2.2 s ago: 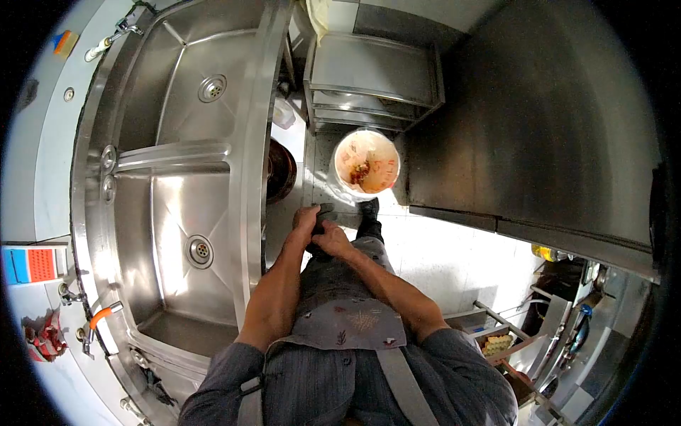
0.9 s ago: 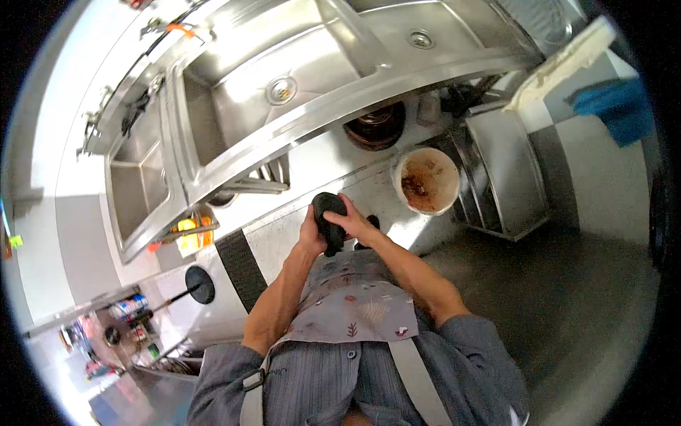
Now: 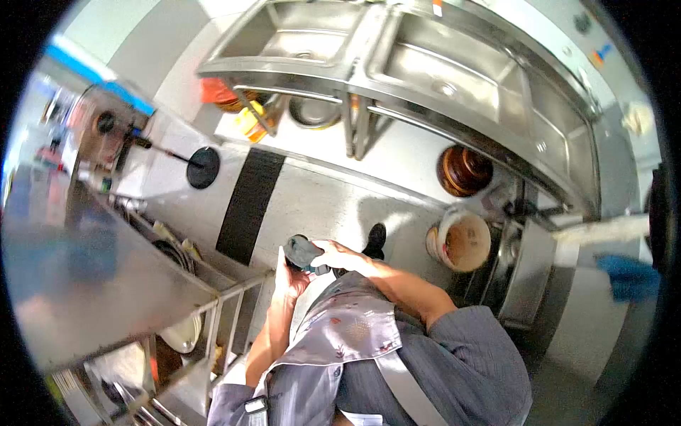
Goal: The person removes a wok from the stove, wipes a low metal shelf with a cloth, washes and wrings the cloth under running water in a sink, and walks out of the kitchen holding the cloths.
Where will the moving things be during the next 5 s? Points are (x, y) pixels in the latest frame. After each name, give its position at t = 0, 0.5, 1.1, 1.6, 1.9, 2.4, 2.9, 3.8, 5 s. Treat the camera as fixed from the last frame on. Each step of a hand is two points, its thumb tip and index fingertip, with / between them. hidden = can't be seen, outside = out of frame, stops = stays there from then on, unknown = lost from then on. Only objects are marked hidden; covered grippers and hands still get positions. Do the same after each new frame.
dark blue-grey cloth: (304, 253) (282, 255) (308, 225) (368, 187) (403, 184) (397, 170) (428, 174) (404, 141) (394, 147)
left hand: (281, 246)/(307, 243) (263, 258)/(273, 250) (299, 225)/(297, 224) (356, 179)/(346, 168) (353, 132)/(333, 116) (356, 120)/(351, 115) (353, 119)/(350, 120) (348, 130)/(348, 128) (349, 119)/(347, 119)
right hand: (314, 263)/(305, 250) (304, 236)/(303, 237) (325, 211)/(325, 204) (376, 184)/(371, 182) (412, 180)/(409, 180) (386, 171)/(392, 163) (421, 166)/(430, 163) (401, 140)/(402, 135) (387, 147)/(387, 140)

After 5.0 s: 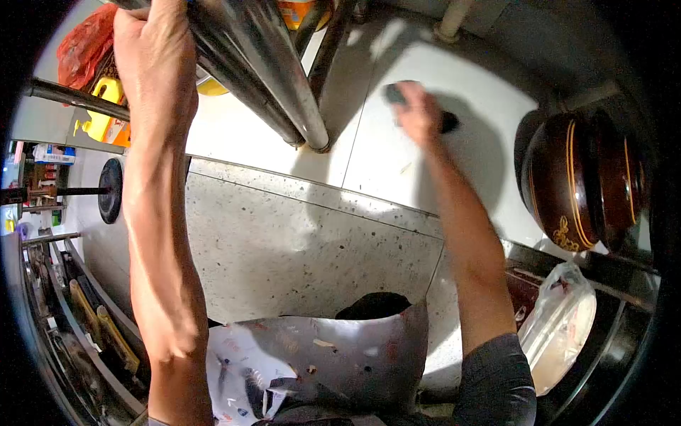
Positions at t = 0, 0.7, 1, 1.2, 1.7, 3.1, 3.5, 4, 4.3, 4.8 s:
dark blue-grey cloth: (418, 106) (449, 185) (422, 188) (531, 239) (474, 199) (217, 156) (220, 292) hidden hidden hidden
left hand: outside outside/(186, 0) outside outside outside/(193, 8) (191, 333)/(186, 320) (199, 306)/(207, 301) unknown
right hand: (397, 108)/(397, 89) (427, 185)/(441, 170) (422, 211)/(430, 184) (531, 238)/(544, 234) (461, 199)/(485, 193) (220, 175)/(206, 172) (208, 283)/(208, 258) unknown

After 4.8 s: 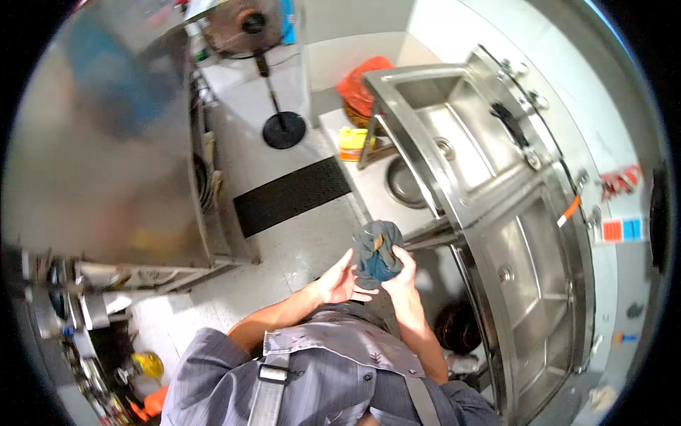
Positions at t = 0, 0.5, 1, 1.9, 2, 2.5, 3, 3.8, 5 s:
dark blue-grey cloth: (377, 253) (318, 287) (219, 321) (355, 260) (389, 265) (495, 290) (503, 209) (464, 127) (474, 135)
left hand: (350, 250)/(377, 267) (284, 299)/(312, 300) (196, 329)/(221, 317) (324, 268)/(334, 260) (361, 268)/(373, 264) (491, 276)/(494, 279) (501, 189)/(506, 208) (462, 114)/(465, 123) (474, 122)/(469, 128)
right hand: (396, 248)/(379, 238) (322, 269)/(306, 270) (210, 317)/(206, 308) (383, 246)/(358, 234) (418, 254)/(398, 240) (508, 290)/(506, 276) (521, 210)/(515, 203) (535, 94)/(543, 105) (495, 131)/(489, 134)

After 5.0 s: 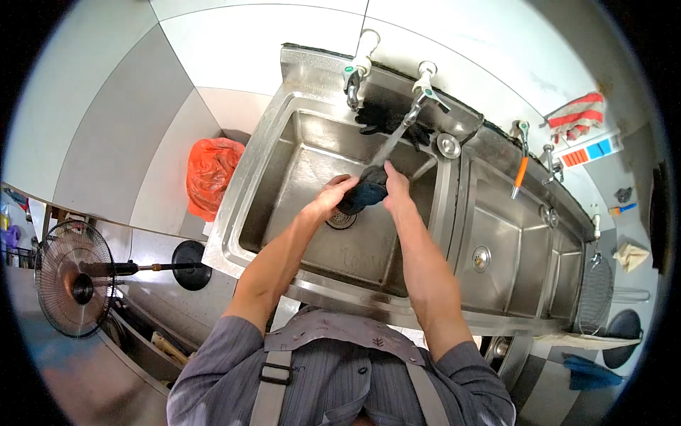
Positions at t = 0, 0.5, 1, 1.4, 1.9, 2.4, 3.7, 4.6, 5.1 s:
dark blue-grey cloth: (366, 190) (363, 186) (375, 182) (374, 171) (346, 196) (347, 194) (346, 184) (347, 195) (360, 190)
left hand: (356, 180)/(352, 179) (373, 173)/(372, 170) (358, 159)/(359, 149) (341, 161)/(344, 148) (333, 202)/(316, 197) (337, 177)/(345, 184) (325, 163)/(353, 169) (318, 169)/(345, 168) (328, 185)/(324, 172)
right hand: (387, 161)/(380, 164) (377, 176)/(378, 164) (396, 154)/(392, 154) (407, 153)/(404, 153) (373, 191)/(393, 184) (354, 181)/(358, 183) (348, 198)/(353, 173) (363, 216)/(363, 198) (395, 155)/(395, 146)

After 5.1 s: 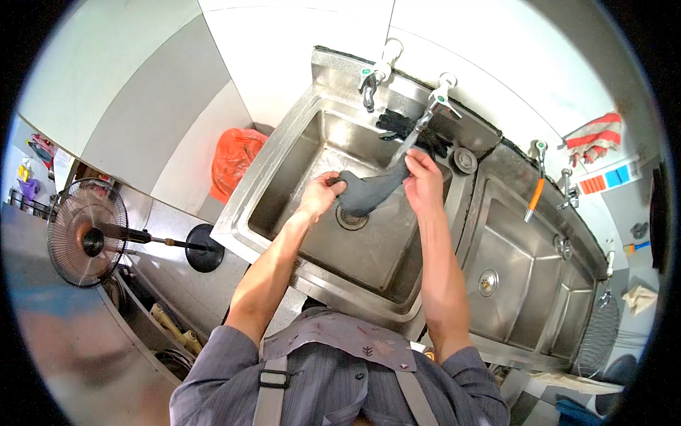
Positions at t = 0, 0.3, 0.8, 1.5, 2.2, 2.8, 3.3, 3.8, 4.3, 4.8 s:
dark blue-grey cloth: (369, 190) (368, 193) (373, 192) (376, 196) (392, 206) (402, 209) (392, 173) (366, 206) (336, 183) (355, 199)
left hand: (340, 182)/(339, 170) (372, 161)/(382, 147) (382, 165)/(387, 164) (377, 165)/(381, 159) (401, 162)/(404, 162) (418, 175)/(421, 172) (387, 131)/(385, 123) (340, 213)/(340, 202) (330, 171)/(344, 186) (339, 175)/(348, 191)
right hand: (406, 158)/(407, 150) (383, 161)/(379, 152) (401, 162)/(400, 154) (456, 193)/(447, 184) (500, 407)/(504, 407) (440, 236)/(450, 215) (443, 150)/(446, 146) (396, 217)/(403, 211) (337, 191)/(340, 193) (365, 196)/(373, 189)

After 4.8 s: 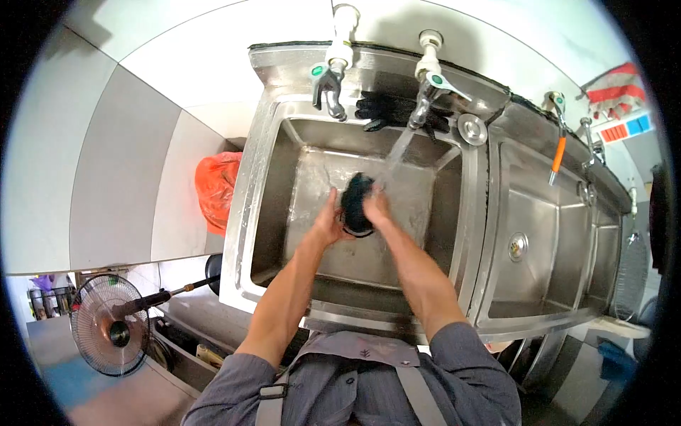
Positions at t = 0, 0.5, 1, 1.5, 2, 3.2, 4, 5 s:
dark blue-grey cloth: (356, 203) (376, 197) (360, 207) (346, 204) (340, 210) (359, 205) (371, 201) (397, 208)
left hand: (331, 187)/(346, 197) (345, 187)/(359, 195) (348, 193)/(360, 200) (328, 193)/(348, 198) (332, 187)/(356, 192) (322, 204)/(317, 205) (349, 198)/(368, 193) (372, 179)/(390, 181)
right hand: (366, 195)/(374, 183) (390, 182)/(399, 177) (364, 189)/(375, 187) (337, 204)/(341, 202) (339, 208)/(347, 203) (379, 213)/(386, 202) (426, 157)/(444, 130) (393, 190)/(403, 174)

